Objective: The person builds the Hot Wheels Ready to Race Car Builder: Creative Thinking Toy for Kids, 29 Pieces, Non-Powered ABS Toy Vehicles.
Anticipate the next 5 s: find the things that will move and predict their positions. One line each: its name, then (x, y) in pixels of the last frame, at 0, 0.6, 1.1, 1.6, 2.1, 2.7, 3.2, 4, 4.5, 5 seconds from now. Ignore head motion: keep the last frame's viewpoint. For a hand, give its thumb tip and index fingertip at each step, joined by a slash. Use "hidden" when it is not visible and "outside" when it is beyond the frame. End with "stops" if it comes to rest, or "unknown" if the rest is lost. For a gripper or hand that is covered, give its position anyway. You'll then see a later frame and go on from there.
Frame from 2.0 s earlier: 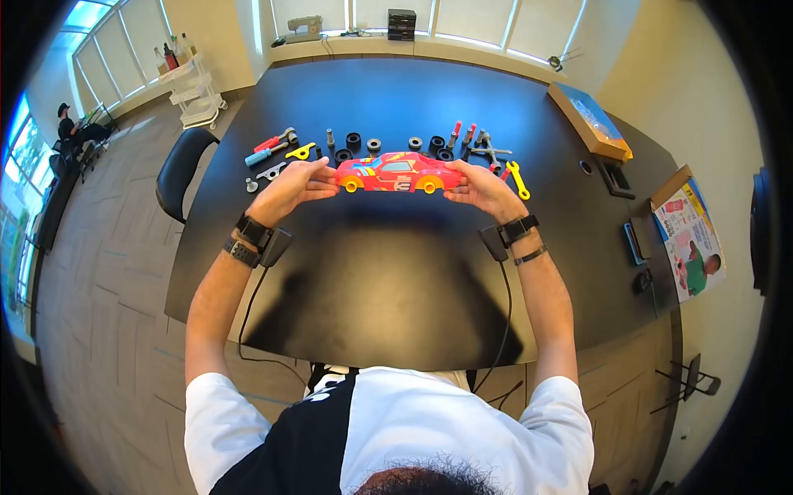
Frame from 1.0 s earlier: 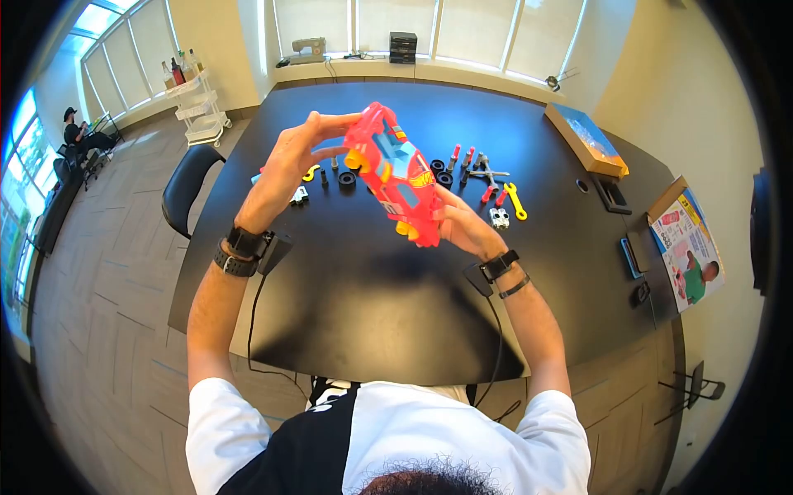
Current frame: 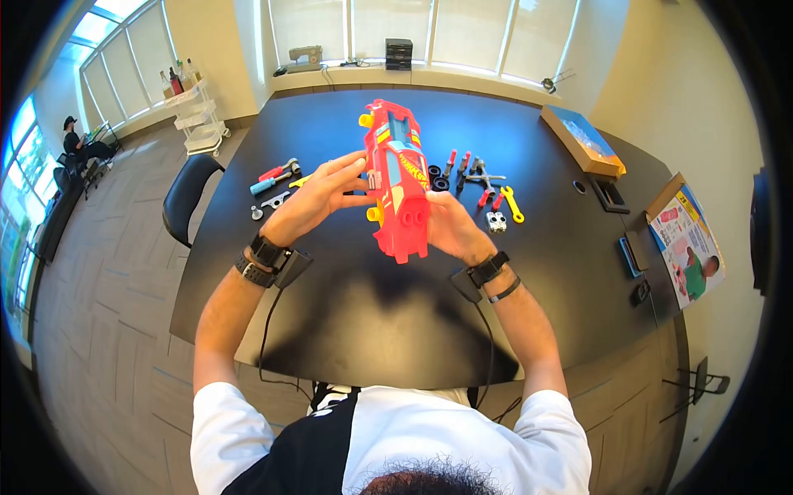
red toy car body: (396, 179) (427, 167) (431, 168) (426, 159) (442, 174) (444, 191) (441, 194) (428, 198) stops
black toy tire: hidden (345, 189) (353, 172) (410, 181) (426, 206) (429, 222) (427, 226) (414, 226) stops
black toy bolt: (323, 188) (323, 188) (323, 188) (323, 188) (324, 184) (324, 181) (354, 184) (406, 222) (413, 223) (416, 225)
left hand: (361, 155)/(382, 150) (347, 182)/(342, 169) (358, 174)/(351, 160) (410, 197)/(411, 165) (352, 185)/(341, 197) (329, 180)/(318, 174) (354, 172)/(354, 167) (411, 238)/(417, 214) (407, 227)/(410, 185) (370, 204)/(357, 177)
right hand: (427, 192)/(393, 186) (453, 163)/(426, 172) (458, 170)/(432, 173) (452, 163)/(421, 160) (468, 188)/(431, 180) (469, 203)/(436, 195) (468, 204)/(435, 198) (456, 204)/(424, 200) stops

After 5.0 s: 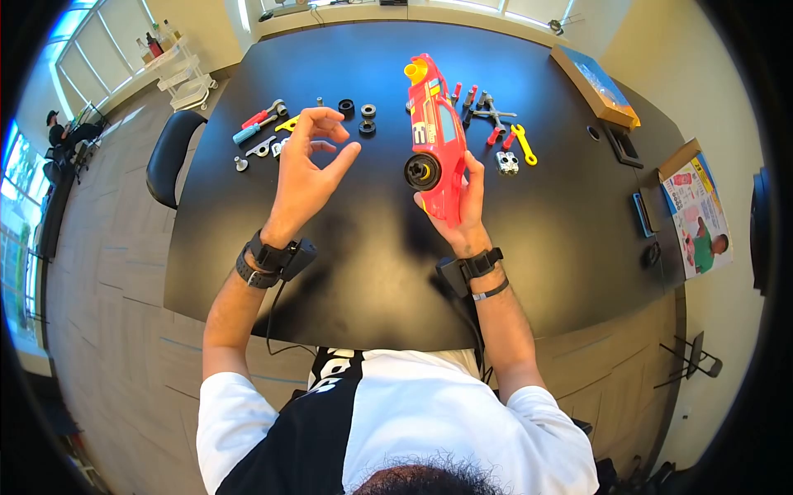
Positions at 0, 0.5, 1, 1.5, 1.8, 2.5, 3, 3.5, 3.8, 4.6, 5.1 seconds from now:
left hand: (362, 147)/(344, 115) (358, 144)/(346, 124) (352, 134)/(343, 129) (418, 179)/(431, 158) (423, 189)/(414, 160) (404, 178)/(405, 158) (422, 187)/(430, 164) (425, 183)/(429, 158) (427, 190)/(428, 155) (375, 101)/(366, 107) (377, 126)/(364, 113)
right hand: (468, 149)/(427, 141) (474, 145)/(434, 138) (480, 146)/(435, 141) (478, 146)/(431, 141) (477, 147)/(434, 139) (477, 145)/(432, 140) (479, 145)/(435, 138) (482, 146)/(438, 139) (482, 144)/(437, 139) (480, 147)/(438, 142) (486, 147)/(447, 141)

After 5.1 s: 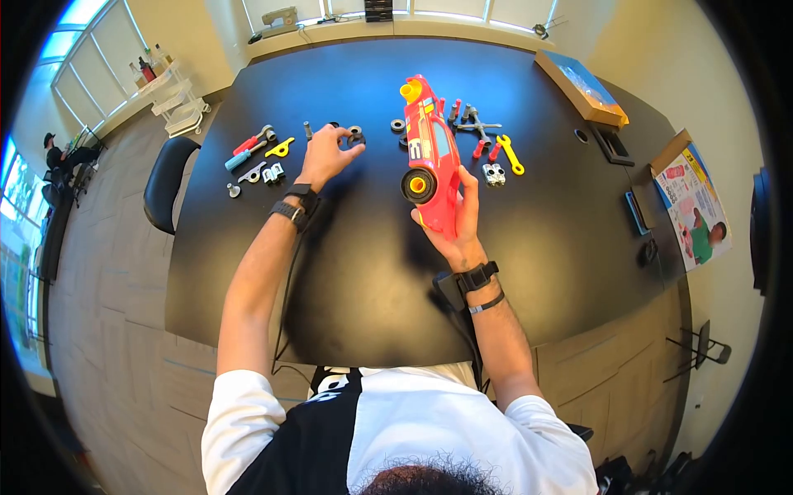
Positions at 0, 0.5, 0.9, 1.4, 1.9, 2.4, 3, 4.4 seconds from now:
black toy bolt: hidden hidden (367, 184) (369, 197) (369, 198) (369, 195) (369, 194) (414, 190)
black wheel rim ring: (356, 142) (401, 192) (409, 188) (410, 192) (409, 195) (411, 196) (409, 194) hidden
left hand: (362, 146)/(350, 133) (400, 202)/(416, 159) (409, 196)/(414, 159) (405, 200)/(425, 165) (403, 203)/(425, 167) (402, 193)/(417, 170) (401, 194)/(413, 153) (412, 202)/(425, 177)

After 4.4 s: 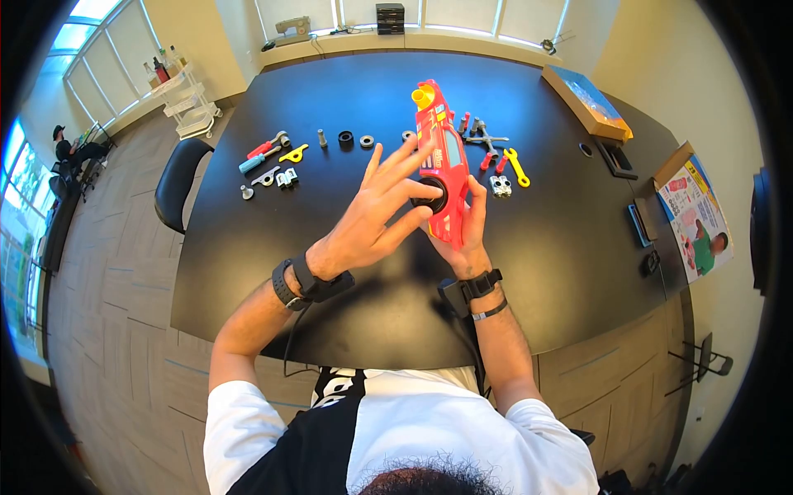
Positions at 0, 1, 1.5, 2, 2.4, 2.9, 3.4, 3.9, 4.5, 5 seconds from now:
black toy tire: (346, 139) (346, 139) (346, 139) (346, 139) (346, 139) (346, 139) (346, 138) (348, 131) (404, 104) (418, 101)
left hand: (423, 207)/(436, 183) (416, 211)/(409, 191) (420, 207)/(420, 169) (416, 205)/(419, 181) (415, 207)/(420, 183) (371, 192)/(357, 194) (349, 133)/(347, 127) (346, 133)/(344, 132) (403, 115)/(394, 69) (365, 117)/(362, 109)

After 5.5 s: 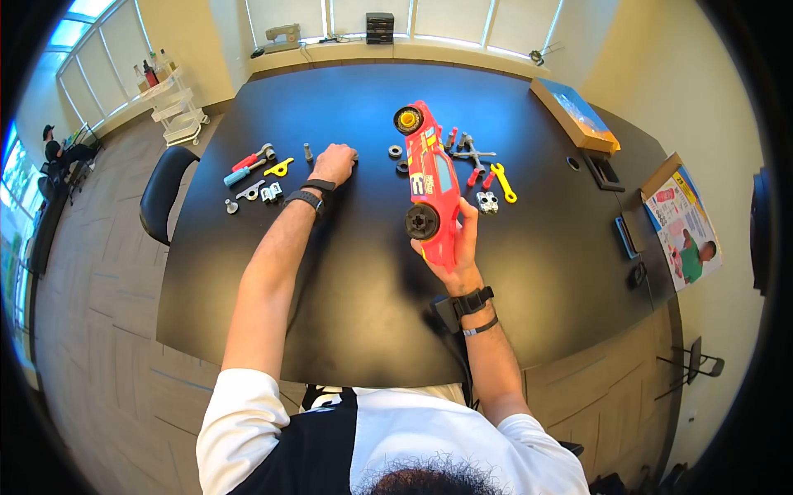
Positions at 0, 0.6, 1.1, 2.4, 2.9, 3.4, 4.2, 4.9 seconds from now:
black toy tire: (408, 120) (403, 122) (413, 120) (409, 114) (410, 117) (411, 116) (408, 116) (429, 114)
gray wheel rim ring: (353, 155) (396, 109) (405, 118) (406, 113) (408, 117) (408, 116) (405, 116) (428, 113)
left hand: (352, 157)/(353, 152) (393, 106)/(395, 86) (404, 128)/(412, 110) (409, 123)/(412, 94) (408, 127)/(408, 101) (408, 126)/(405, 99) (416, 149)/(409, 87) (409, 160)/(402, 102)

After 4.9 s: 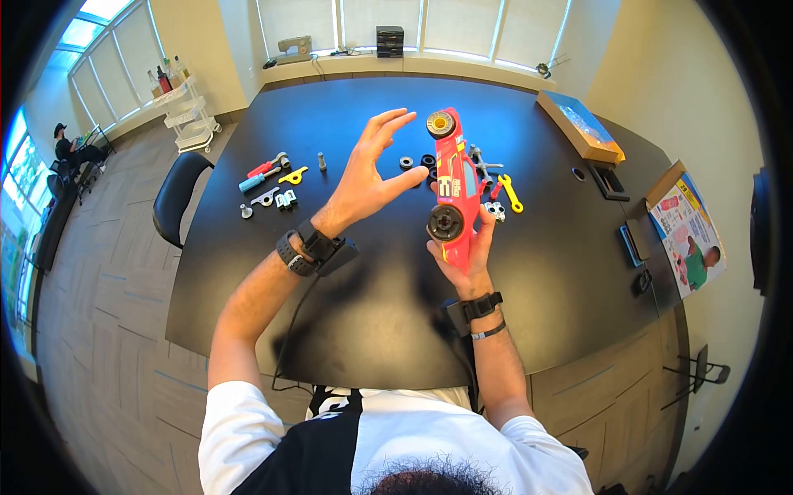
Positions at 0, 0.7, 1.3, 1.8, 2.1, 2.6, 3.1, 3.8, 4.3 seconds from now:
black toy tire: (445, 223) (441, 224) (439, 226) (437, 225) (436, 226) (433, 228) stops
black toy tire: (441, 125) (434, 125) (431, 127) (427, 128) (426, 128) stops
black toy bolt: (442, 223) (438, 224) (435, 227) (433, 226) (431, 226) (428, 229) stops
black wheel rim ring: (444, 223) (440, 224) (437, 226) (435, 225) (433, 226) (430, 228) stops
gray wheel rim ring: (440, 124) (432, 123) (428, 127) (426, 127) (423, 128) stops
gray toy bolt: (321, 161) (322, 162) (322, 163) (391, 108) (416, 114) (416, 124) stops
left hand: (422, 167)/(416, 113) (360, 124)/(354, 111) (321, 163)/(320, 164) (393, 100)/(380, 95) (421, 116)/(402, 116) (418, 123)/(403, 106) (412, 127)/(404, 106) (426, 126)/(419, 113) (418, 124)/(410, 111)

